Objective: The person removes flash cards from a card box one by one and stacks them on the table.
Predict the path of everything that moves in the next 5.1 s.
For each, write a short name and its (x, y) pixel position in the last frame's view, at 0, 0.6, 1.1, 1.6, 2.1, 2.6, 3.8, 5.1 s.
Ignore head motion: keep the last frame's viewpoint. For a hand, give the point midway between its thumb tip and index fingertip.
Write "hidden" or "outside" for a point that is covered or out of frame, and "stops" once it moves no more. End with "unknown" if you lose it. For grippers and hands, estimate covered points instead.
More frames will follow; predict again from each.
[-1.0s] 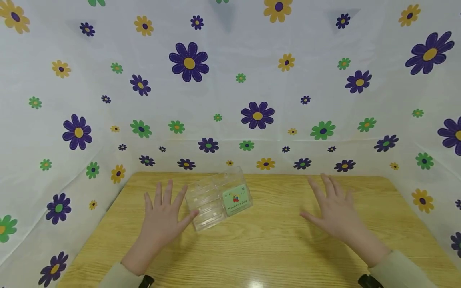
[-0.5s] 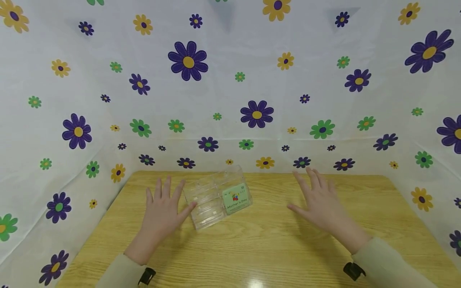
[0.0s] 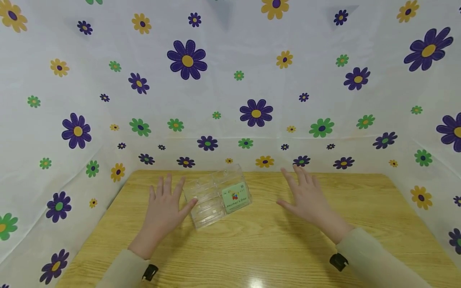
clear plastic card box: (218, 197) (218, 197) (218, 197) (219, 195) (219, 195) (220, 196) (231, 198) (253, 201)
green Mother's Day flash card: (236, 197) (236, 197) (236, 197) (235, 197) (235, 198) (236, 198) (247, 202) (268, 212)
left hand: (185, 185) (192, 185) (196, 185) (199, 185) (199, 187) (200, 188) (211, 188) unknown
right hand: (270, 182) (256, 180) (246, 181) (237, 179) (229, 177) (230, 178) (243, 182) (267, 191)

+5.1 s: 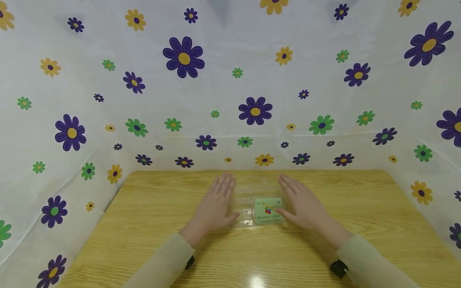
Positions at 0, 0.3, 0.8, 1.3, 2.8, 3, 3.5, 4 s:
clear plastic card box: (254, 201) (258, 204) (260, 208) (263, 212) stops
green Mother's Day flash card: (269, 211) (273, 214) (276, 219) (279, 223) stops
right hand: (267, 190) (272, 193) (276, 198) (279, 202) (280, 202) (281, 203) (282, 201) (286, 198)

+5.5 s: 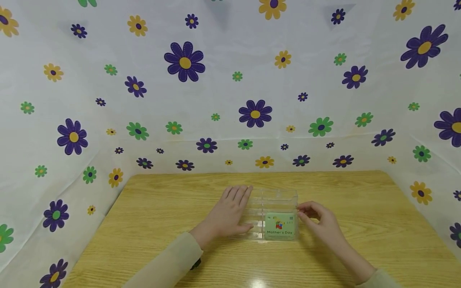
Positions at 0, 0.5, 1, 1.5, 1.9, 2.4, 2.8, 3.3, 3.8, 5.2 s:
green Mother's Day flash card: (279, 226) (279, 226) (279, 226) (279, 226) (281, 226) (283, 223) (285, 219) (288, 213) (296, 210) (317, 217)
right hand: (286, 206) (285, 207) (283, 209) (282, 211) (283, 211) (284, 207) (287, 204) (291, 199) (299, 195) (315, 202)

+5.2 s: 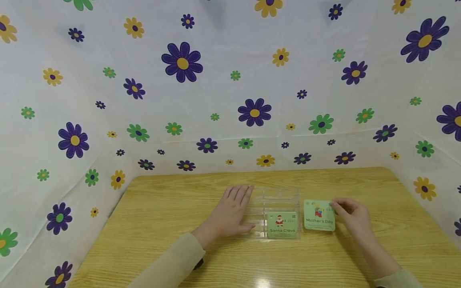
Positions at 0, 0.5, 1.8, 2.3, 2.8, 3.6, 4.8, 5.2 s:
green Mother's Day flash card: (319, 215) (319, 220) (314, 228) stops
right hand: (317, 200) (317, 204) (318, 203) (314, 200) (309, 199) (297, 202) (287, 211) (286, 211)

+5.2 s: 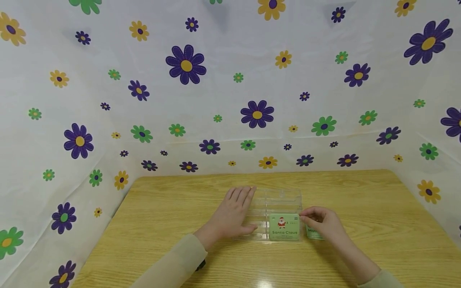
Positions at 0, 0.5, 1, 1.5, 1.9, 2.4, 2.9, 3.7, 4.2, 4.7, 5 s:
green Santa Claus flash card: (285, 226) (285, 226) (284, 227) (285, 225) (287, 224) (288, 221) (290, 217) (298, 214) (303, 213) (307, 212) (312, 211)
right hand: (289, 212) (287, 213) (287, 213) (287, 212) (288, 209) (290, 205) (292, 202) (300, 198) (304, 198) (309, 197) (313, 197)

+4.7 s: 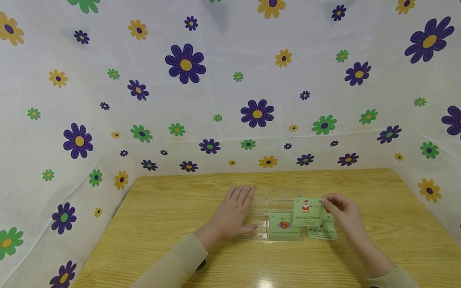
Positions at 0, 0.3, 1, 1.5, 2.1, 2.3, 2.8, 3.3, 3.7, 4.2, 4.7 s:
green Santa Claus flash card: (308, 211) (312, 211) (322, 213) (324, 217) (323, 221) (323, 222) stops
right hand: (309, 196) (313, 196) (321, 199) (322, 202) (322, 206) (321, 206) (321, 206) (321, 206) stops

